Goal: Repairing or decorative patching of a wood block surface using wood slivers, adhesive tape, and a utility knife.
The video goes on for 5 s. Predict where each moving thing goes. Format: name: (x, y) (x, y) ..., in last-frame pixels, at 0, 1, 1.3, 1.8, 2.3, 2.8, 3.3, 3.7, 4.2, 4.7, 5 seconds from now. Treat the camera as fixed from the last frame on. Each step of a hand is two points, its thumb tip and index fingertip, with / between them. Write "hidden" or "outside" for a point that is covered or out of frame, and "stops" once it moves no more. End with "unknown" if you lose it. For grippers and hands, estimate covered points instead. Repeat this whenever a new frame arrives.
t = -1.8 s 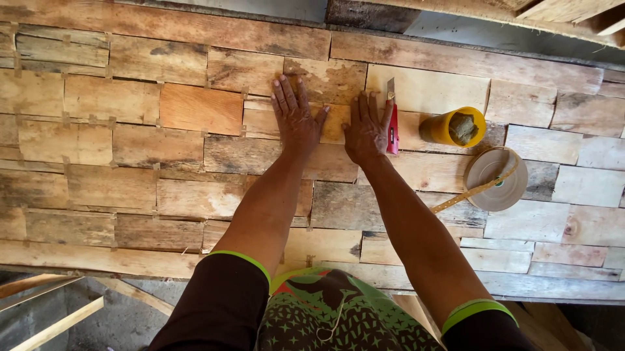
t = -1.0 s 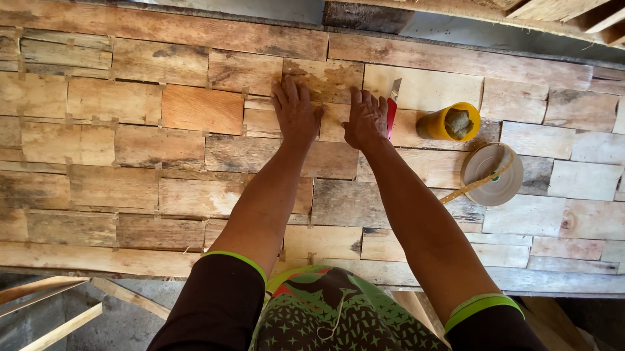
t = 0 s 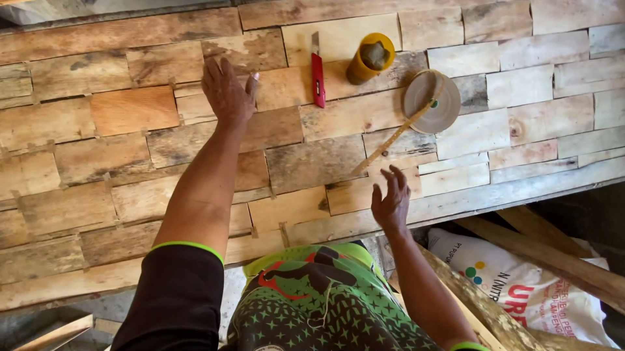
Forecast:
red utility knife: (317, 72) (357, 90) (389, 139) (467, 163) (463, 154) (453, 153) (452, 151) (457, 163) (464, 161) (488, 136) (465, 136)
brown paper tape roll: (432, 102) (432, 102) (432, 102) (432, 102) (419, 111) (440, 117) (447, 122) stops
strip of perforated brown tape: (379, 151) (379, 151) (379, 151) (384, 138) (389, 121) (373, 142) (381, 163) (395, 165) (381, 186) (403, 146) (381, 139)
left hand: (257, 74)/(224, 60) (364, 233)/(354, 228) (380, 192)/(372, 184) (388, 142)/(386, 139) (397, 127)/(397, 130) (402, 122)/(401, 124) (413, 147)/(410, 149) (439, 158)/(412, 122) (427, 154)/(423, 157) (433, 156)/(414, 125) (414, 143)/(397, 135)
right hand: (374, 187)/(381, 171) (359, 109)/(360, 92) (389, 152)/(388, 127) (451, 168)/(441, 162) (450, 158)/(440, 153) (437, 160)/(448, 124) (440, 159)/(442, 131) (445, 170)/(444, 146) (454, 166)/(468, 138) (476, 142)/(493, 132) (461, 144)/(468, 133)

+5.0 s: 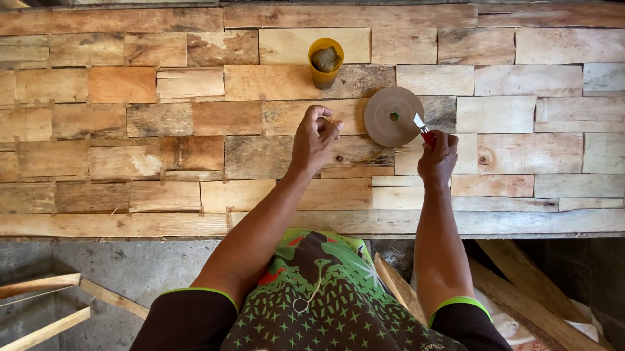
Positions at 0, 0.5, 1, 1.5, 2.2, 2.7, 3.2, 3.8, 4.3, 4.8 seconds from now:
strip of perforated brown tape: (333, 125) (346, 110) (329, 120) (316, 116) (319, 94) (323, 104) (340, 81) (314, 44) (318, 22) (301, 34)
left hand: (342, 123)/(331, 114) (346, 109)/(361, 110) (309, 87)/(329, 81) (320, 106)/(321, 109) (336, 107)/(335, 117) (307, 78)/(308, 86) (293, 78)/(309, 101) (327, 55)/(327, 60) (326, 28)/(323, 32) (301, 15)/(318, 25)
right hand: (426, 145)/(432, 132) (386, 137)/(380, 132) (339, 140)/(333, 146) (330, 142)/(331, 145) (336, 128)/(339, 116) (348, 131)/(345, 135) (356, 118)/(352, 122) (350, 98)/(347, 101) (348, 79)/(346, 82) (362, 74)/(350, 78)

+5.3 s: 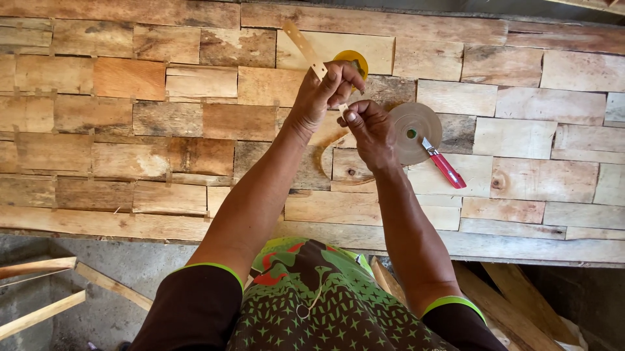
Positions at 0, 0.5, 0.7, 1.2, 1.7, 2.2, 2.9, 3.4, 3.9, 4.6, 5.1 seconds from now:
strip of perforated brown tape: (315, 64) (340, 51) (341, 65) (338, 65) (367, 49) (331, 59) (376, 90) (339, 22) (329, 58) (352, 107) (284, 140)
left hand: (333, 68)/(356, 89) (289, 45)/(290, 48) (346, 74)/(320, 75) (346, 71)/(335, 75) (340, 70)/(331, 74) (343, 75)/(322, 74) (346, 70)/(334, 75) (320, 75)/(324, 73) (342, 69)/(336, 74) (333, 63)/(328, 84) (260, 125)/(289, 124)
right hand: (349, 111)/(346, 113) (358, 82)/(360, 90) (354, 78)/(356, 87) (358, 91)/(361, 97) (378, 55)/(379, 63) (350, 74)/(352, 84) (392, 97)/(393, 102) (364, 49)/(362, 56) (349, 82)/(352, 92) (367, 134)/(369, 139) (300, 171)/(304, 172)

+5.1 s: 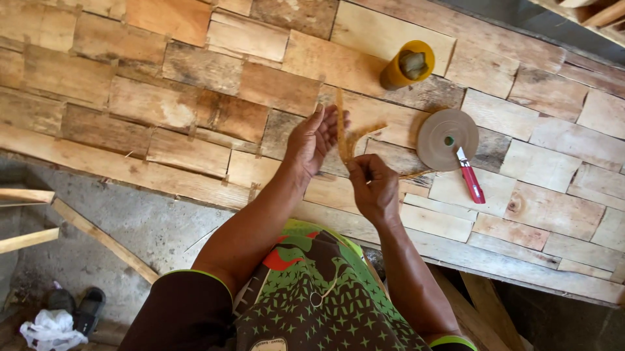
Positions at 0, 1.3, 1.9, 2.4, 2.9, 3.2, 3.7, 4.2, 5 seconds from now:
strip of perforated brown tape: (342, 127) (178, 119) (275, 88) (279, 87) (286, 79) (286, 78) (286, 77) (285, 74) (281, 89)
left hand: (315, 104)/(341, 110) (172, 88)/(169, 87) (278, 88)/(277, 93) (285, 81)/(283, 85) (289, 74)/(287, 80) (288, 73)/(283, 83) (285, 72)/(281, 81) (275, 72)/(273, 83) (226, 100)/(229, 112)
right hand: (352, 162)/(353, 164) (241, 151)/(242, 142) (277, 83)/(279, 76) (280, 72)/(286, 71) (284, 64)/(289, 62) (287, 65)/(291, 64) (288, 65)/(292, 63) (288, 55)/(296, 50) (280, 66)/(296, 49)

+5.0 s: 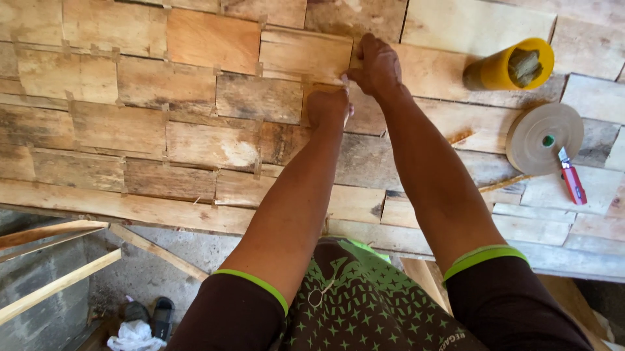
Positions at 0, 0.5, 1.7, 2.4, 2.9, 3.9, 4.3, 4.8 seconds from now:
red utility knife: (571, 177) (571, 177) (571, 177) (571, 177) (571, 177) (570, 193) (404, 160) (364, 102)
strip of perforated brown tape: (347, 102) (348, 98) (344, 117) (334, 126) (328, 126) (326, 122) stops
left hand: (284, 121)/(289, 135) (283, 118)/(290, 132) (341, 88)/(342, 95) (339, 90)/(339, 95) (338, 88)/(335, 95) (331, 84)/(330, 89) (335, 86)/(334, 92) (336, 86)/(335, 93)
right hand: (343, 76)/(363, 54) (345, 81)/(361, 56) (349, 85)/(359, 58) (354, 94)/(363, 66) (514, 171)/(531, 163) (566, 197)/(571, 190) (413, 152)/(407, 143) (369, 111)/(368, 95)

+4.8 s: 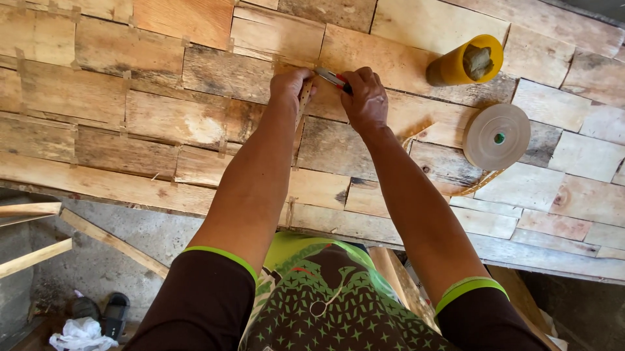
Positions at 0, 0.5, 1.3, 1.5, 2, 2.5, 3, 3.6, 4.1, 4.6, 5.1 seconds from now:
red utility knife: (339, 82) (336, 81) (351, 79) (369, 79) (374, 97) stops
strip of perforated brown tape: (304, 101) (305, 99) (305, 98) (292, 103) (160, 146) (240, 139) (260, 117) (268, 111) stops
left hand: (313, 70)/(311, 77) (313, 69)/(314, 75) (311, 68)/(312, 75) (294, 66)/(299, 71) (104, 123)/(116, 121) (235, 137)/(236, 138) (262, 122)/(263, 123) (269, 114)/(268, 122) (271, 106)/(268, 110) (265, 106)/(262, 110) (271, 99)/(269, 103)
right hand: (343, 92)/(342, 76) (339, 91)/(340, 76) (353, 89)/(359, 77) (368, 96)/(386, 72) (313, 109)/(311, 78) (295, 113)/(288, 108) (266, 116)/(269, 114) (270, 107)/(272, 106) (270, 94)/(272, 91) (266, 98)/(271, 94) (276, 90)/(274, 92)

